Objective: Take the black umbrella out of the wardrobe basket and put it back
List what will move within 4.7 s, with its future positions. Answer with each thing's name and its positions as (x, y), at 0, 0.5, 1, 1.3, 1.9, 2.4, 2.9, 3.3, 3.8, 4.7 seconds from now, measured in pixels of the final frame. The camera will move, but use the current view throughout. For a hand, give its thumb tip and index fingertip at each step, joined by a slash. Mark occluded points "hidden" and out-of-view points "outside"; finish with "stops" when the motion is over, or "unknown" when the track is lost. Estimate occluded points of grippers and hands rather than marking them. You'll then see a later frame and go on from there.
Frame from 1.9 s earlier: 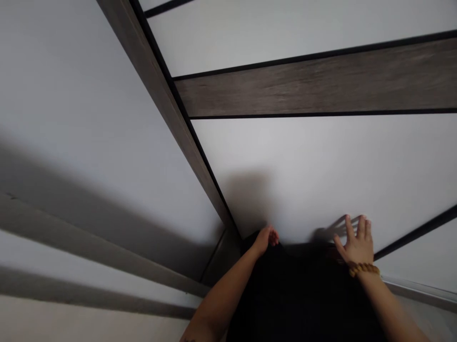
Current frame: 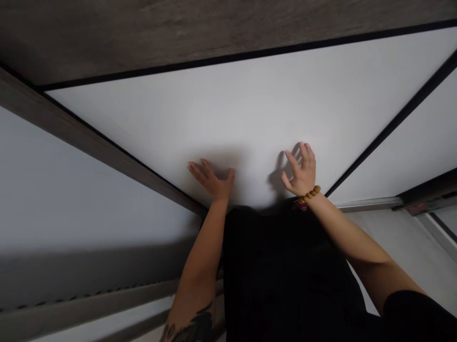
white sliding wardrobe door with wood stripe: (261, 109) (269, 112) (280, 113) (291, 118) (290, 123) (307, 121) (328, 123) (347, 126) (356, 134) (298, 165)
left hand: (232, 169)/(201, 159) (211, 172)/(180, 165) (208, 167)/(176, 165) (213, 169)/(195, 164) (237, 174)/(230, 165) (243, 233)/(245, 210) (231, 285)/(246, 248) (232, 282)/(246, 249) (233, 279)/(246, 249) (210, 164)/(211, 146)
right hand: (283, 173)/(286, 152) (278, 166)/(286, 144) (280, 170)/(291, 148) (268, 172)/(276, 149) (245, 176)/(244, 156) (247, 165)/(252, 145) (270, 168)/(277, 154) (283, 171)/(292, 166) (290, 169)/(297, 161) (246, 157)/(241, 143)

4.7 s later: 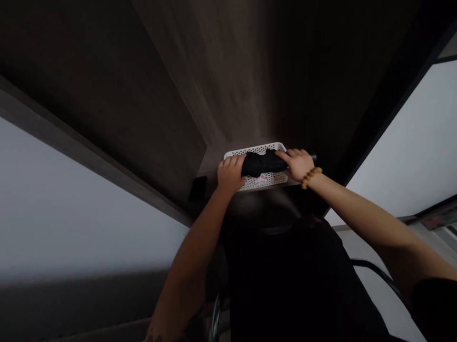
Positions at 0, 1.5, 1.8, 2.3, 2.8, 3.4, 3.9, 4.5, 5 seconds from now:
white sliding wardrobe door with wood stripe: (421, 147) (421, 147) (421, 147) (421, 147) (421, 147) (421, 147) (421, 147) outside (441, 127)
folded black umbrella: (266, 162) (249, 144) (247, 138) (246, 132) stops
white perforated plastic basket: (257, 169) (245, 145) (244, 140) (243, 135) (244, 135) (246, 139) stops
left hand: (243, 176)/(245, 156) (238, 143)/(231, 141) (236, 136)/(230, 134) (234, 129)/(228, 125) (232, 139)/(221, 131) (240, 169)/(234, 162) (245, 177)/(237, 169) (303, 210)/(303, 188) (329, 190)/(337, 169)
right hand: (284, 168)/(276, 153) (254, 143)/(259, 134) (251, 136)/(256, 128) (249, 130)/(255, 123) (249, 129)/(255, 123) (245, 137)/(247, 126) (334, 152)/(372, 128) (322, 183)/(346, 166) (298, 193)/(306, 178)

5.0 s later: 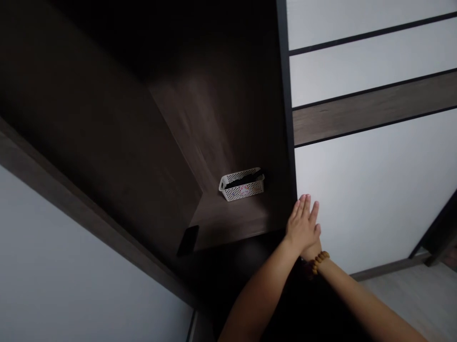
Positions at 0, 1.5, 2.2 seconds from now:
white sliding wardrobe door with wood stripe: (375, 161) (304, 167) (293, 168)
left hand: (320, 225)/(319, 203) (267, 247)/(261, 226) (260, 253)/(249, 232)
right hand: (293, 232)/(295, 215) (351, 215)/(361, 193) (338, 229)/(342, 209)

